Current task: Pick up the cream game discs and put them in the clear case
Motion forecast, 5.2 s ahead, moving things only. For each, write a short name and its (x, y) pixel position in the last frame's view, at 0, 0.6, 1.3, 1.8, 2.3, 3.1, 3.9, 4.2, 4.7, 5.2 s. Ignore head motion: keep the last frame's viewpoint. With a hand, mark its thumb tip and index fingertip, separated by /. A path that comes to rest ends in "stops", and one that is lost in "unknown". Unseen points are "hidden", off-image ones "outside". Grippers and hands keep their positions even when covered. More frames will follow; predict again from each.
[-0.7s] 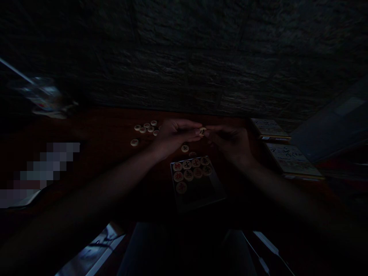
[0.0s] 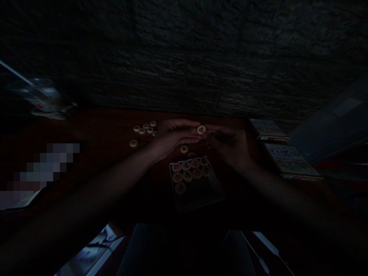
cream game disc with dark character: (201, 130) (203, 131) (202, 135) (203, 135) (204, 136) (203, 134) (202, 132) (200, 133) (199, 141) (189, 183)
left hand: (201, 130)/(201, 125) (205, 137)/(202, 127) (206, 136)/(205, 130) (207, 142)/(205, 131) (208, 142)/(207, 133) (206, 137)/(203, 129) (205, 132)/(205, 129) (204, 132)/(204, 126) (196, 126)/(199, 127) (196, 129)/(199, 131)
right hand: (201, 136)/(201, 128) (202, 134)/(202, 130) (201, 132)/(201, 137) (200, 137)/(202, 135) (201, 135)/(203, 139) (200, 138)/(202, 134) (201, 138)/(201, 131) (201, 139)/(199, 130) (197, 149)/(197, 141) (195, 190)/(192, 186)

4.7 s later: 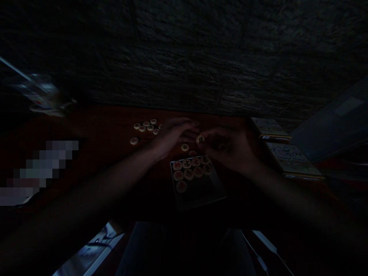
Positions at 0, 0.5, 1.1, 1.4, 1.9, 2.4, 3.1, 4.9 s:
cream game disc with dark character: (200, 140) (190, 181) (190, 183) stops
left hand: (198, 124)/(201, 125) (198, 127)/(200, 130) (198, 128)/(201, 131) (198, 129)/(201, 131) (196, 120)/(197, 124) (134, 89)/(137, 90) (152, 132)/(152, 128) (134, 121)/(138, 123)
right hand: (198, 147)/(198, 139) (196, 188)/(193, 184) (198, 192)/(195, 195) (196, 191)/(198, 197) (195, 180)/(199, 182) (209, 136)/(205, 137) (209, 136)/(204, 137) (222, 131)/(221, 135)

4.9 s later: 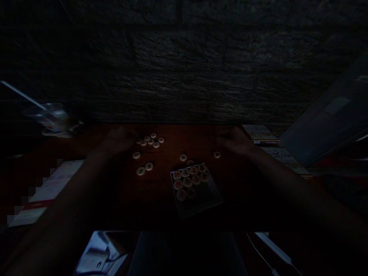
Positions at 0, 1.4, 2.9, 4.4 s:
cream game disc with dark character: (217, 155) (201, 143) (202, 141) (201, 138)
left hand: (135, 137)/(140, 138) (203, 144)/(203, 145) (205, 149)/(202, 140) (202, 138)/(203, 136)
right hand: (215, 140)/(216, 143) (199, 142)/(201, 141) (199, 142)/(202, 139) (201, 143)/(203, 136)

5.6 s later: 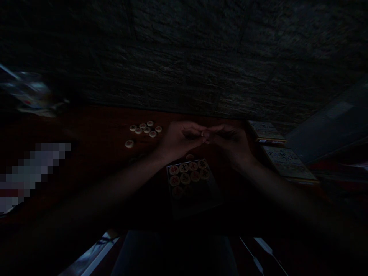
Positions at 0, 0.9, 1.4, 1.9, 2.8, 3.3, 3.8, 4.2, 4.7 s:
left hand: (210, 141)/(209, 133) (207, 130)/(207, 127) (206, 132)/(208, 129) (206, 132)/(205, 126) (208, 131)/(207, 133) (209, 141)/(206, 130) (209, 135)/(207, 130) (210, 137)/(208, 133) (211, 143)/(209, 134)

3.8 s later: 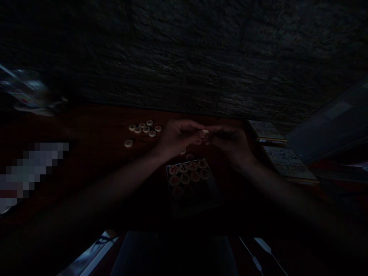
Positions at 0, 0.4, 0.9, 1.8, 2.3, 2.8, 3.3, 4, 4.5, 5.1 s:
cream game disc with dark character: (205, 133) (206, 136) (206, 135) (203, 130) (204, 132) (202, 145) (189, 189) stops
left hand: (209, 134)/(207, 129) (211, 136)/(208, 132) (211, 142)/(209, 133) (211, 133)/(209, 128) (207, 134)/(208, 130) (194, 125)/(197, 129) (196, 128)/(198, 132) (195, 127)/(198, 131) (160, 100)/(167, 101) (144, 68)/(157, 71)
right hand: (204, 136)/(206, 130) (205, 131)/(205, 132) (203, 134)/(206, 133) (206, 138)/(202, 128) (204, 139)/(201, 129) (203, 155)/(200, 146) (197, 198)/(189, 193) (193, 196)/(188, 197) (206, 138)/(203, 139) (205, 140)/(200, 139)

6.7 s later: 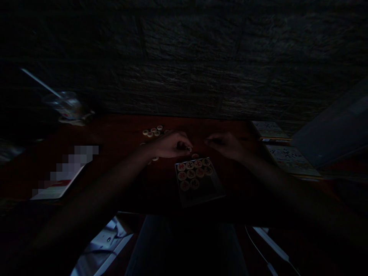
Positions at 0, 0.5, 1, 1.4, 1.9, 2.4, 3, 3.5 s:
cream game disc: (149, 134) (149, 134) (149, 134) (149, 134) (153, 128) (156, 121) (203, 131) (204, 137)
left hand: (189, 153)/(192, 150) (180, 135)/(185, 132) (150, 114)/(155, 112) (146, 124)/(149, 124) unknown
right hand: (205, 142)/(203, 144) (205, 142)/(204, 144) (206, 142)/(204, 145) (205, 142)/(204, 144) (206, 142)/(204, 144) (206, 141)/(204, 144) (205, 136)/(203, 136) (203, 139)/(204, 136)

